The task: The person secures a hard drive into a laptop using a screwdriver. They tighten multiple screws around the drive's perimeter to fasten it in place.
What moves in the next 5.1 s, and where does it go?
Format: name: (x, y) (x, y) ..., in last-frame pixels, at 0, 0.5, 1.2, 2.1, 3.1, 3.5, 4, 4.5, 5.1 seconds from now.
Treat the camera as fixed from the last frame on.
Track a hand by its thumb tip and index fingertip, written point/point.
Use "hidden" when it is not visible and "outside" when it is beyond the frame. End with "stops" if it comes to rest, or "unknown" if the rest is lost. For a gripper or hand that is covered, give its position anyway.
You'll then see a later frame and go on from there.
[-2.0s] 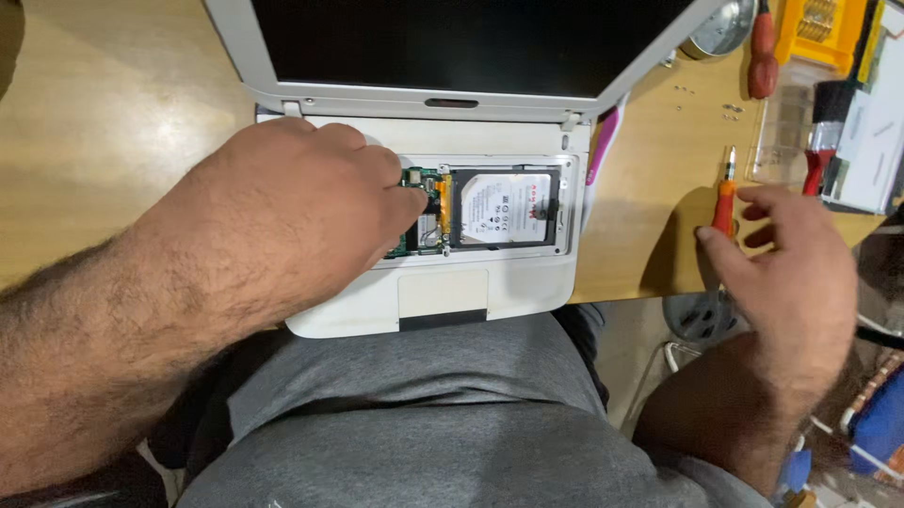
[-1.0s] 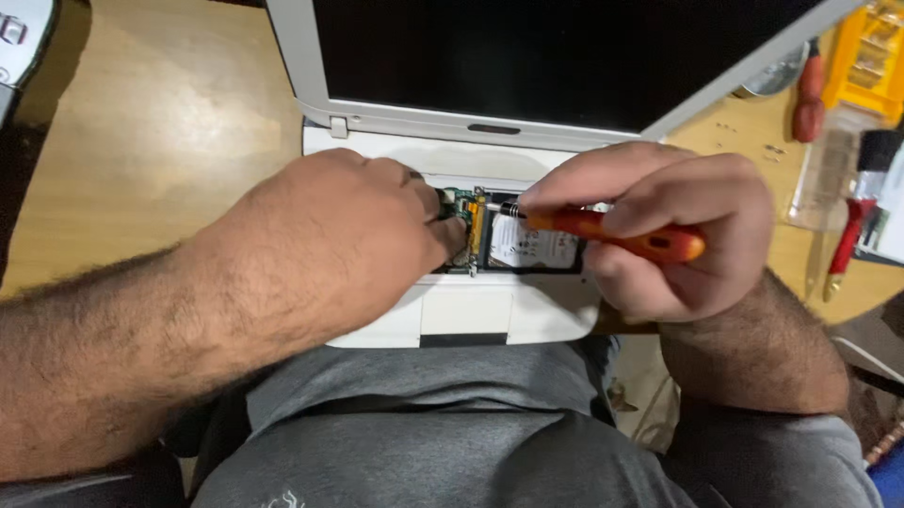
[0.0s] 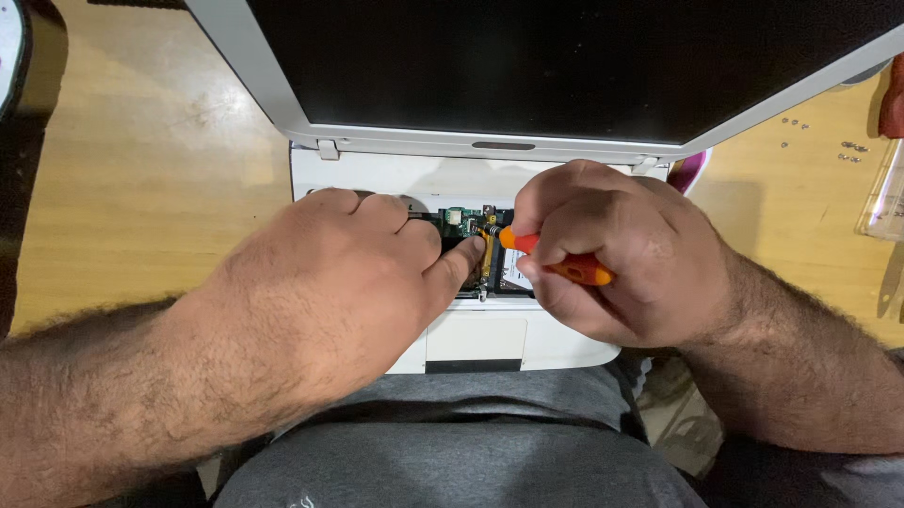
orange and red precision screwdriver: (544, 250) (548, 253) (589, 263) (556, 253) (594, 263) (613, 260) (612, 319) (605, 304) (584, 282)
left hand: (396, 278)/(427, 266) (409, 273)/(464, 251) (402, 278)/(474, 241) (383, 261)/(413, 247) (409, 255)/(436, 254) (409, 253)/(438, 243) (487, 278)/(466, 260) (495, 281)/(469, 275) (416, 227)/(403, 253)
right hand: (524, 265)/(546, 256) (527, 268)/(547, 254) (569, 269)/(594, 261) (546, 270)/(570, 263) (568, 271)/(593, 263) (579, 262)/(616, 271) (589, 328)/(638, 338) (566, 318)/(633, 306) (573, 296)/(589, 289)

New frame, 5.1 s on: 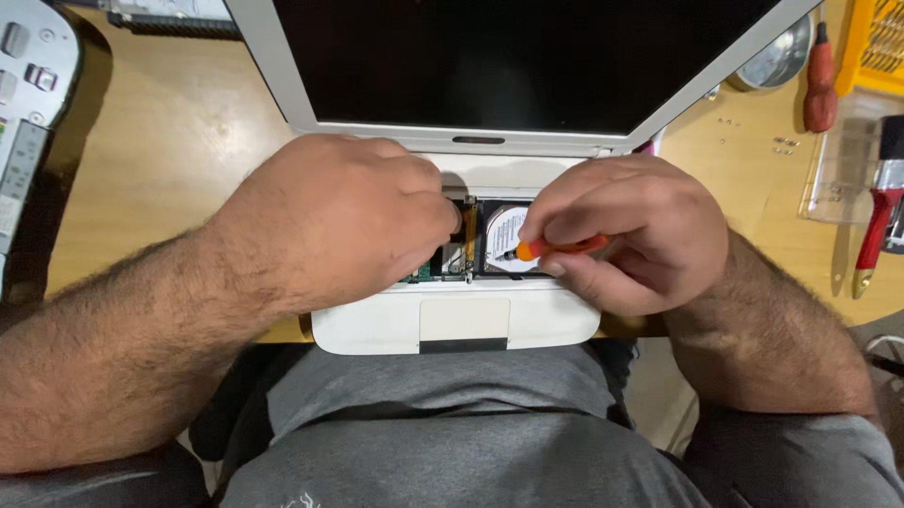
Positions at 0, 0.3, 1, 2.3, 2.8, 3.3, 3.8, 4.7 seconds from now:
orange and red precision screwdriver: (551, 247) (566, 237) (537, 246) (573, 233) (574, 236) (581, 234) (586, 234) (560, 255)
left hand: (409, 219)/(399, 242) (406, 214)/(403, 245) (412, 222)/(406, 247) (496, 266)/(477, 238) (503, 254)/(479, 239) (495, 258)/(483, 237) (501, 254)/(495, 238) (497, 253)/(483, 247)
right hand: (542, 258)/(556, 255) (555, 242)/(567, 246) (524, 251)/(538, 241) (582, 243)/(617, 217) (572, 248)/(602, 255) (586, 245)/(619, 224) (589, 242)/(628, 241) (537, 293)/(584, 256)

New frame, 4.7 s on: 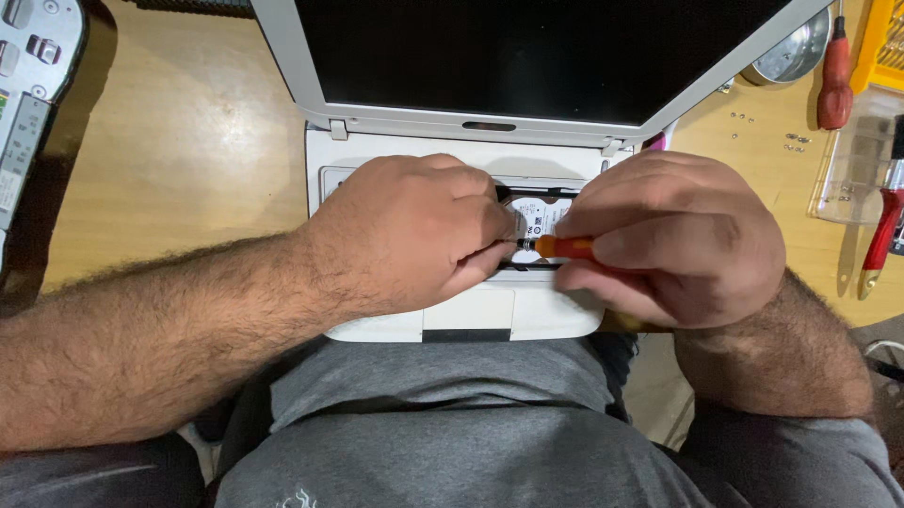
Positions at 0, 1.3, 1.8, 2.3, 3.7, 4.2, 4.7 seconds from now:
orange and red precision screwdriver: (576, 247) (707, 192) (729, 223) (718, 222) (681, 219) (676, 219) (672, 226)
left hand: (508, 246)/(495, 239) (502, 263)/(493, 228) (485, 337)/(534, 255) (509, 374)/(570, 263) (517, 370)/(559, 253) stops
right hand: (552, 285)/(602, 249) (714, 207)/(787, 138) (693, 235)/(782, 199) (675, 232)/(758, 200) (650, 226)/(709, 203) (642, 225)/(703, 203) (645, 241)/(692, 201)

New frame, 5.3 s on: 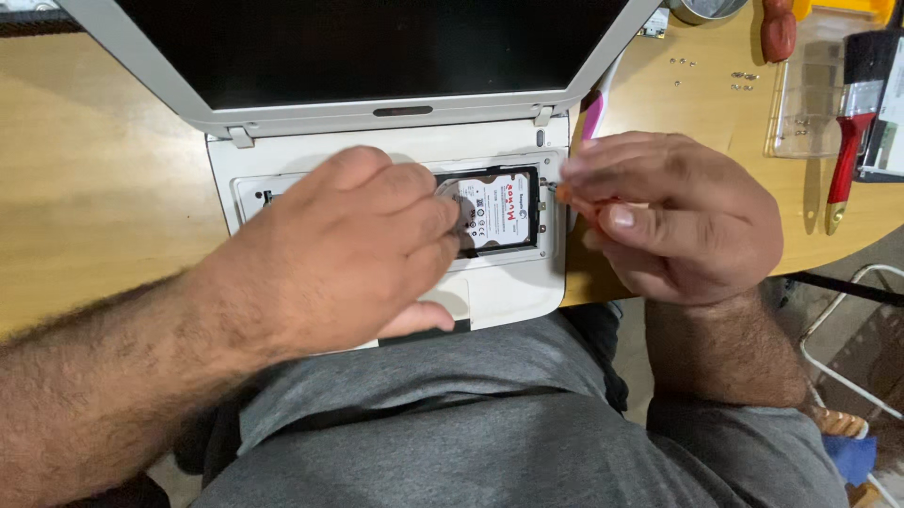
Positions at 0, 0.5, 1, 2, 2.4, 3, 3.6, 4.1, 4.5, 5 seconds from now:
orange and red precision screwdriver: (588, 207) (612, 191) (618, 188) (600, 195) (604, 196) (612, 185) (652, 169) (695, 169) (633, 178) (613, 181)
left hand: (448, 326)/(438, 240) (438, 298)/(418, 239) (435, 299)/(427, 234) (467, 360)/(480, 232) (465, 362)/(478, 233) (463, 366)/(477, 236) (468, 358)/(481, 240) (478, 352)/(487, 244) (474, 349)/(487, 246) (456, 340)/(480, 248)
right hand: (579, 208)/(605, 212) (583, 199)/(660, 179) (587, 206)/(658, 179) (588, 223)/(617, 200) (572, 215)/(643, 196) (572, 201)/(663, 174) (624, 187)/(702, 152) (687, 180)/(734, 177) (619, 198)/(665, 176) (597, 207)/(650, 186)

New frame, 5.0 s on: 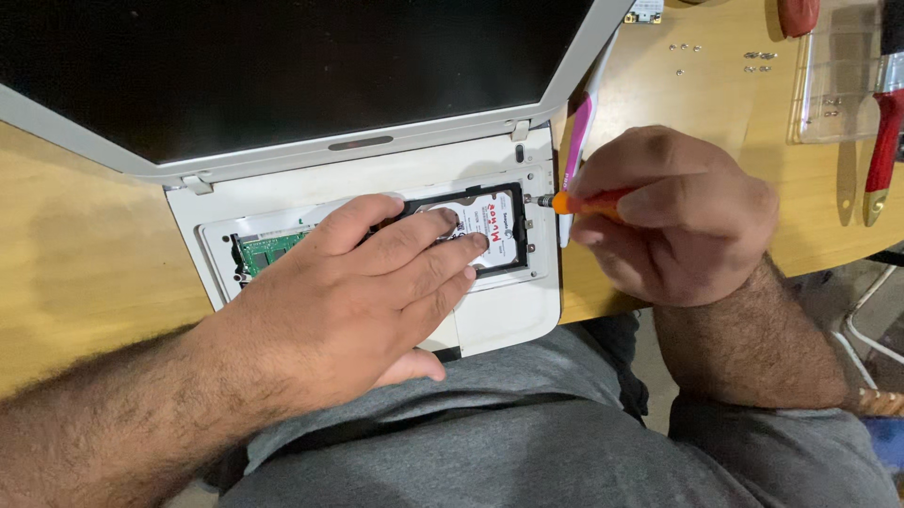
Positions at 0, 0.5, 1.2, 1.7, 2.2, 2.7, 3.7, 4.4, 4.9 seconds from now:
orange and red precision screwdriver: (596, 205) (593, 211) (576, 225) (586, 222) (583, 214) (584, 207) (584, 211) (564, 208) (574, 203)
left hand: (443, 373)/(462, 276) (448, 375)/(460, 269) (442, 378)/(460, 270) (442, 375)/(448, 276) (436, 355)/(446, 267) (380, 255)/(378, 246) (391, 278)/(388, 240) (392, 281)/(386, 243) (399, 299)/(385, 261)
right hand: (581, 232)/(637, 210) (573, 227)/(630, 219) (583, 289)/(586, 250) (581, 300)/(610, 241) (556, 244)/(598, 233) (646, 200)/(626, 189) (638, 196)/(625, 212) (602, 206)/(592, 224) (522, 203)/(542, 190)

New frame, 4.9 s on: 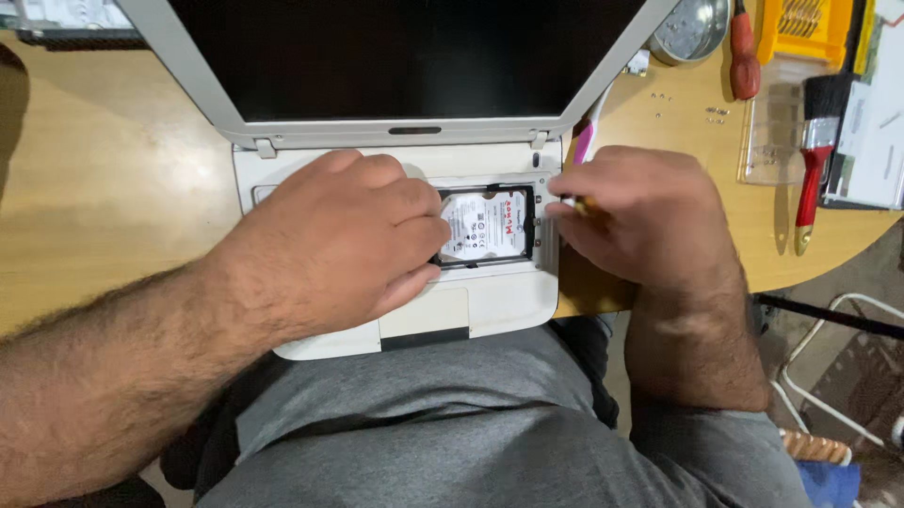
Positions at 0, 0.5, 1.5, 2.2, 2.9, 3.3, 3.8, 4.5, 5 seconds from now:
orange and red precision screwdriver: (582, 206) (570, 204) (548, 201) (553, 199) (544, 210) (548, 204) (550, 206) (608, 206) (596, 202)
left hand: (427, 276)/(419, 241) (433, 274)/(413, 244) (433, 280)/(425, 246) (431, 281)/(423, 247) (426, 283)/(424, 247) (427, 283)/(425, 245) (426, 280)/(422, 244) (440, 320)/(452, 244) (439, 319)/(451, 244)
right hand: (539, 203)/(554, 195) (552, 193)/(567, 202) (544, 201)/(559, 204) (544, 202)/(562, 206) (548, 207)/(556, 208) (544, 203)/(563, 207) (553, 206)/(560, 202) (612, 208)/(644, 198) (603, 206)/(623, 194)

